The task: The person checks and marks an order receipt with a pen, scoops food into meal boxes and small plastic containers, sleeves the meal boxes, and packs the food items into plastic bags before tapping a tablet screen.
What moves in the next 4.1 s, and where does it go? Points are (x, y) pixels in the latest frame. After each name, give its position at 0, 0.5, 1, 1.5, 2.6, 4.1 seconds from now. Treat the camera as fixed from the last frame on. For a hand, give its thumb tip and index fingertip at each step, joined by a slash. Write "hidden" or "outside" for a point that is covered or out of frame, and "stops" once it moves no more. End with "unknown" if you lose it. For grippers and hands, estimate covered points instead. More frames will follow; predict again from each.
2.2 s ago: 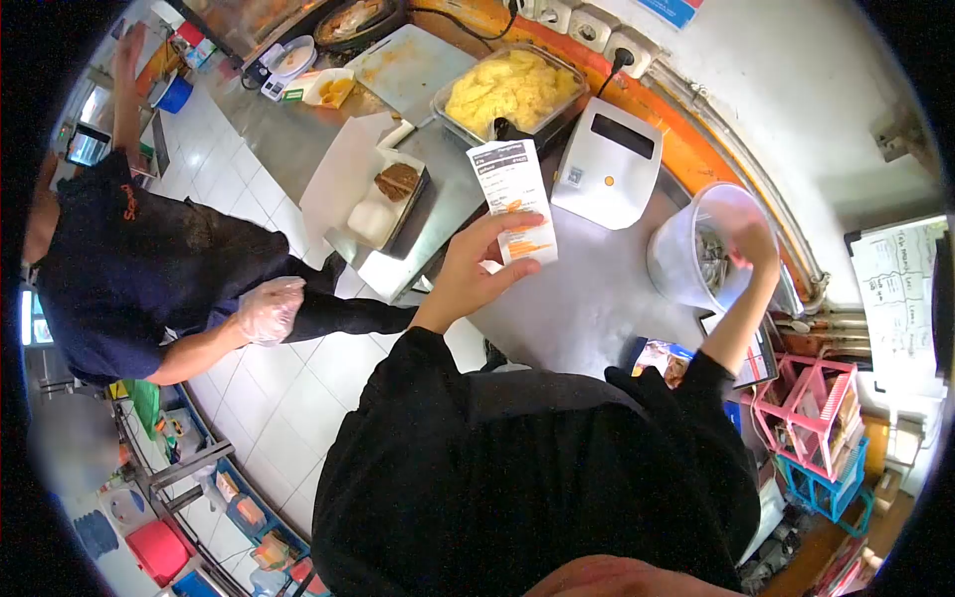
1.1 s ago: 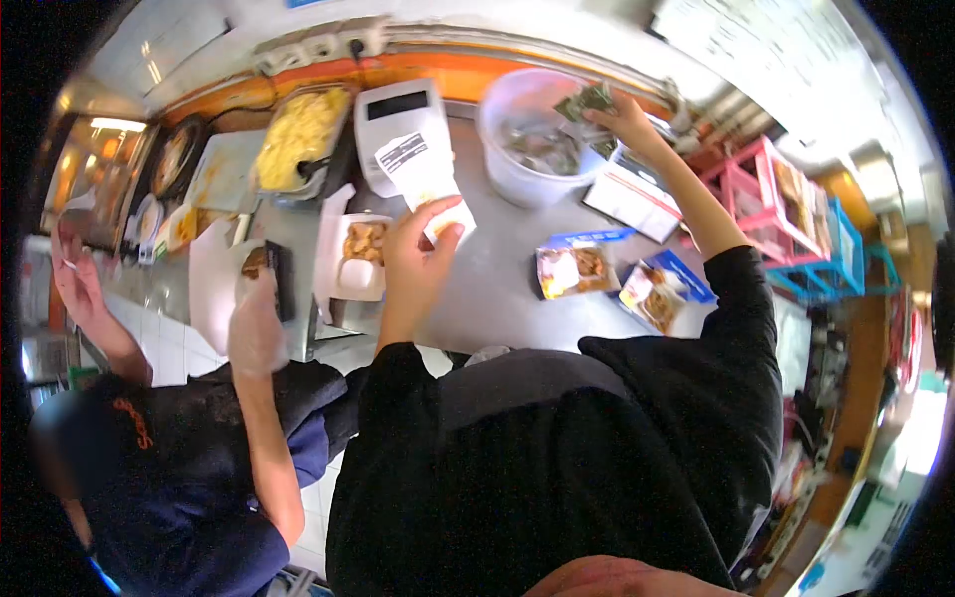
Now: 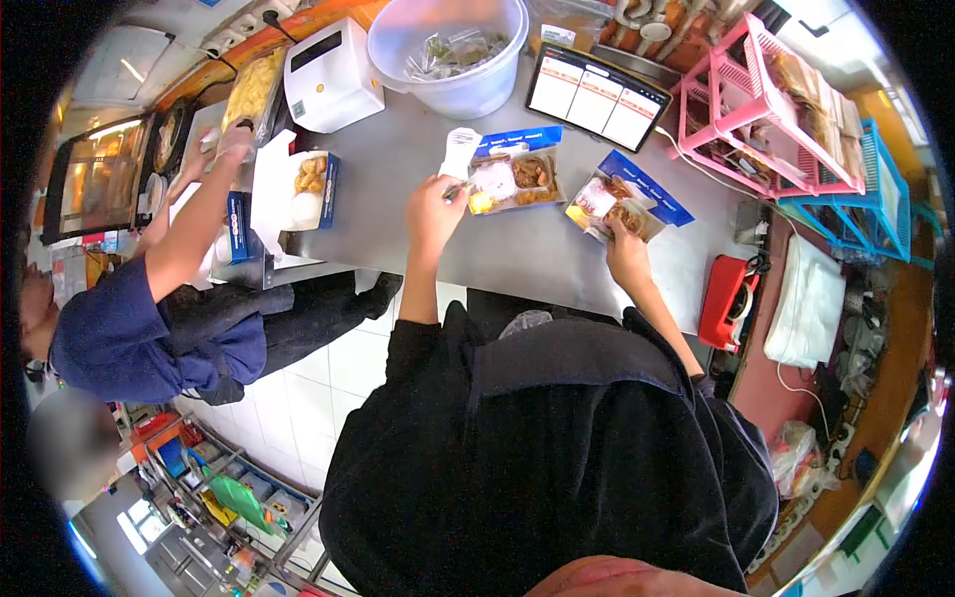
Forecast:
white order receipt: (458, 158) (512, 179) (508, 174) (529, 221) (683, 248) (460, 212)
black pen: hidden hidden hidden hidden (775, 307) (699, 279)
blue meal box with rice and side dishes: (624, 204) (624, 204) (624, 204) (624, 204) (624, 204) (660, 262)
small green sauce packets: (615, 221) (617, 221) (481, 54) hidden hidden hidden
left hand: (462, 191)/(455, 185) (503, 198)/(502, 193) (517, 198)/(511, 189) (542, 252)/(538, 217) (685, 311)/(702, 235) (467, 212)/(461, 200)
right hand: (613, 239)/(610, 224) (610, 243)/(607, 226) (518, 101)/(508, 54) (758, 290)/(773, 281) (759, 309)/(758, 280) (683, 277)/(694, 265)

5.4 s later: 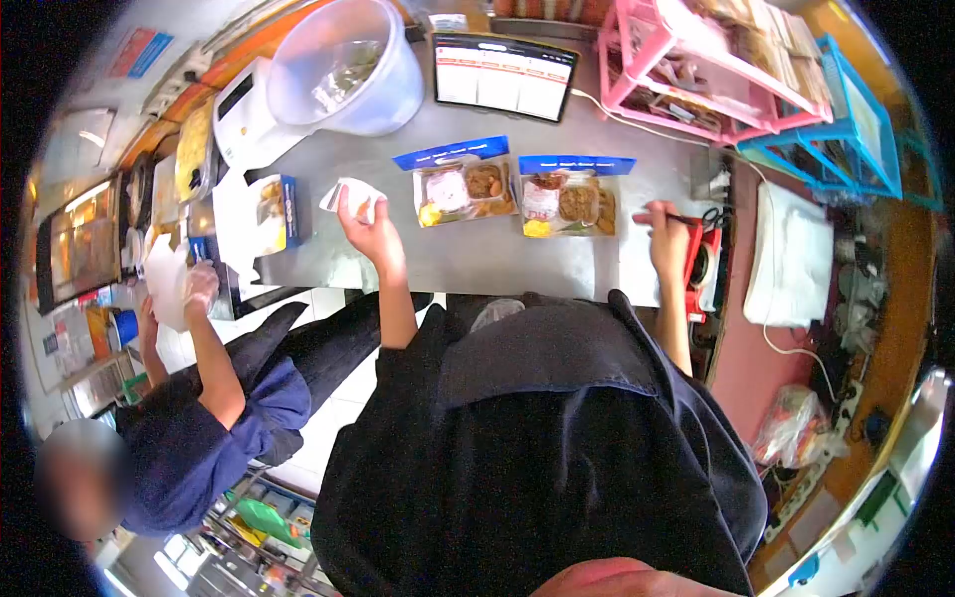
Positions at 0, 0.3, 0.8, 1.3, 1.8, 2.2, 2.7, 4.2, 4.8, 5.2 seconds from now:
white order receipt: (354, 199) (454, 202) (495, 259) (510, 262) (504, 254) (434, 248) (475, 248) (448, 260) (386, 276) (398, 274)
black pen: (679, 218) (643, 277) (586, 373) (588, 391) (600, 361) (606, 273) (613, 329) (541, 351) (477, 371) (481, 352)
left hand: (385, 196)/(354, 182) (474, 253)/(456, 206) (521, 324)/(488, 248) (525, 329)/(503, 253) (516, 317)/(491, 245) (464, 288)/(418, 232) (503, 304)/(480, 248) (478, 305)/(452, 256) (435, 315)/(401, 273) (443, 319)/(409, 274)
right hand: (653, 204)/(649, 207) (609, 257)/(600, 248) (532, 348)/(541, 331) (539, 354)/(544, 343) (568, 317)/(570, 319) (575, 273)/(581, 268) (578, 313)/(580, 295) (503, 323)/(502, 318) (445, 353)/(434, 343) (449, 333)/(440, 325)

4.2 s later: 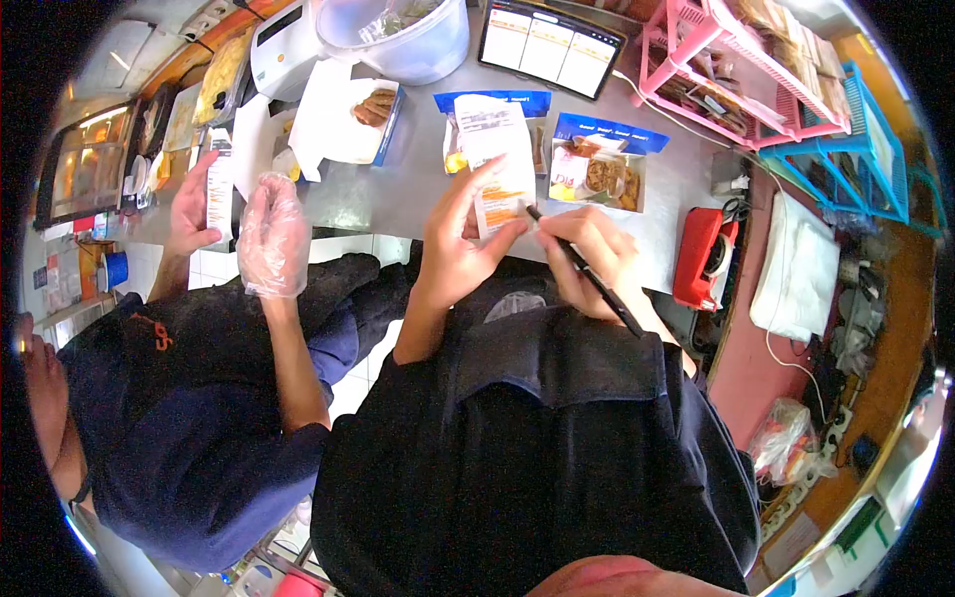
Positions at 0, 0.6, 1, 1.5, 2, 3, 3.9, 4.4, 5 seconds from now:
white order receipt: (497, 164) (423, 175) (436, 176) (436, 175) (418, 179) (438, 183) (478, 133) (622, 97) (640, 125)
black pen: (585, 270) (512, 283) (518, 265) (507, 281) (517, 298) (520, 287) (651, 236) hidden hidden
left hand: (518, 220)/(503, 158) (467, 228)/(442, 173) (475, 234)/(451, 175) (472, 239)/(454, 177) (463, 235)/(434, 174) (475, 241)/(459, 178) (510, 201)/(491, 134) (595, 97)/(607, 101) (681, 100)/(665, 102)
right hand: (546, 238)/(550, 225) (476, 264)/(471, 241) (483, 243)/(478, 228) (473, 254)/(466, 240) (487, 273)/(481, 260) (490, 265)/(481, 251) (650, 200)/(660, 199) (733, 243)/(734, 242) (879, 325)/(879, 326)

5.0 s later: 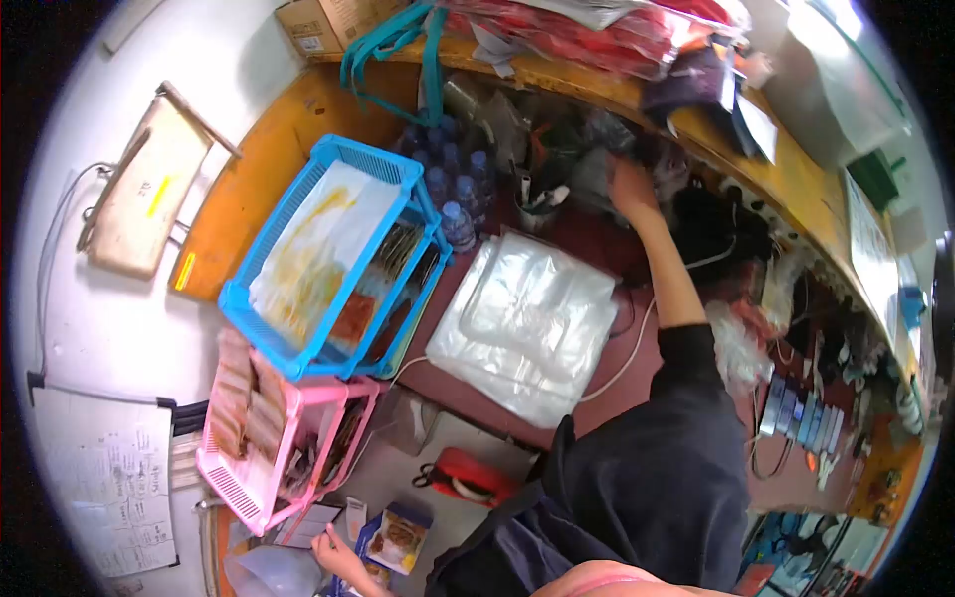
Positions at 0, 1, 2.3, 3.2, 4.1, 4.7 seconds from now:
stack of clear plastic lids: hidden hidden (582, 483) (576, 462) hidden hidden
clear plastic lid: hidden hidden (602, 468) (627, 451) (525, 456) (409, 507)
left hand: (329, 529)/(332, 535) (382, 562)/(384, 565) (591, 489)/(577, 431) (573, 465)/(580, 411) (444, 562)/(436, 560) (409, 559)/(391, 571)
right hand: (609, 175)/(611, 169) (569, 98)/(574, 94) (601, 511)/(590, 467) (610, 495)/(620, 439) (517, 462)/(503, 444) (413, 549)/(379, 540)

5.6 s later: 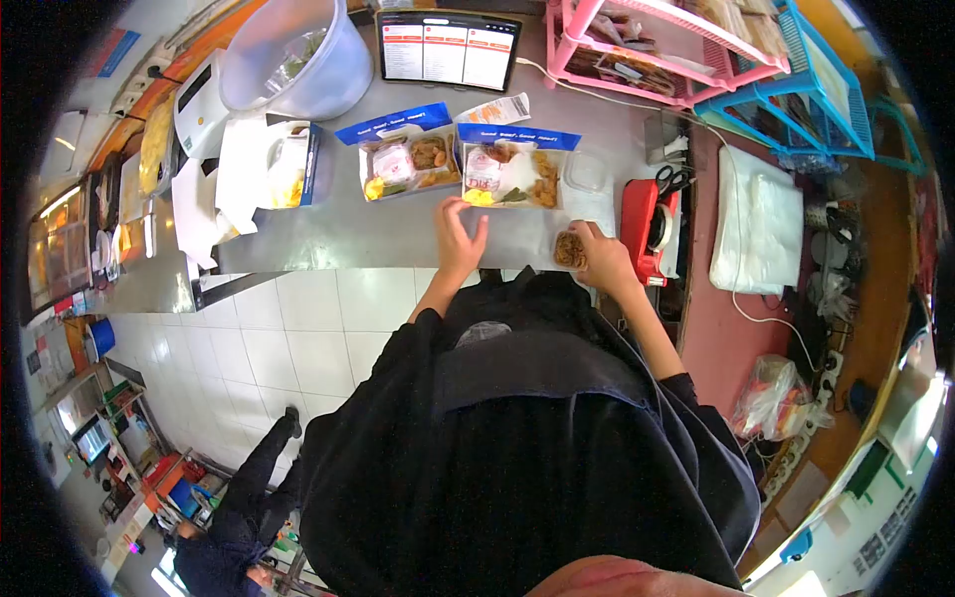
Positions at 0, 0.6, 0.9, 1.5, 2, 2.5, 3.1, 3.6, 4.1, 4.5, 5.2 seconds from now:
small plastic tub of brown food: (570, 249) (569, 256) (569, 256) (569, 256) (569, 256) (569, 256) (569, 256) (580, 274) (590, 293) (631, 310) (654, 313)
clear plastic lid: (586, 173) (585, 175) (530, 264) (515, 286) (497, 295) (573, 251) (557, 248) (573, 268) (590, 291) (632, 308) (656, 310)
clear plastic lid: hidden hidden (531, 257) (519, 277) (500, 286) (464, 252) (435, 224) stops
left hand: (486, 217)/(468, 202) (516, 225)/(511, 215) (523, 262)/(528, 263) (497, 288)/(500, 290) (479, 292)/(480, 299) (406, 237)/(408, 239) (555, 250)/(548, 235) (569, 247)/(567, 239) (585, 267)/(579, 268) (623, 298)/(620, 295) (648, 301)/(651, 300)
right hand: (582, 268)/(576, 220) (588, 203)/(587, 155) (542, 291)/(519, 230) (526, 315)/(498, 262) (509, 318)/(475, 270) (583, 266)/(568, 226) (570, 266)/(563, 227) (574, 232)/(578, 218) (660, 267)/(667, 260) (656, 255)/(650, 257) (650, 336)/(651, 345)

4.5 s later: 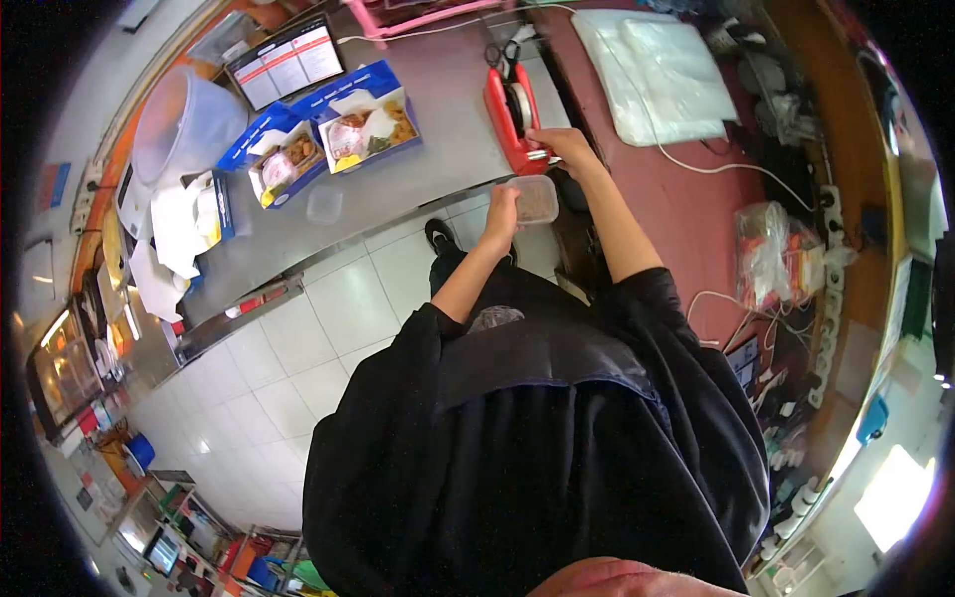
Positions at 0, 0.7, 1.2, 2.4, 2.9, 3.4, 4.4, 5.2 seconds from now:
blue meal box with rice and side dishes: (364, 124) (364, 124) (364, 124) (364, 124) (364, 124) (364, 124) (344, 129) (326, 126)
small plastic tub of brown food: (533, 200) (546, 185) (539, 186) (495, 221) (367, 123) stops
clear plastic lid: (533, 197) (545, 181) (538, 181) (493, 215) (367, 121) stops
clear plastic lid: (325, 204) (325, 204) (325, 204) (325, 204) (325, 204) (325, 204) (325, 204) (368, 185)
left hand: (513, 189)/(517, 191) (527, 173)/(539, 175) (522, 173)/(523, 180) (479, 191)/(499, 195) (364, 158)/(364, 149) (368, 164)/(367, 159) (333, 203)/(294, 191) (376, 185)/(349, 151)
right hand: (528, 132)/(529, 140) (553, 211)/(563, 222) (545, 190)/(547, 177) (488, 236)/(495, 195) (365, 120)/(385, 94) (378, 118)/(394, 116) (371, 120)/(379, 111) (381, 203)/(344, 158)

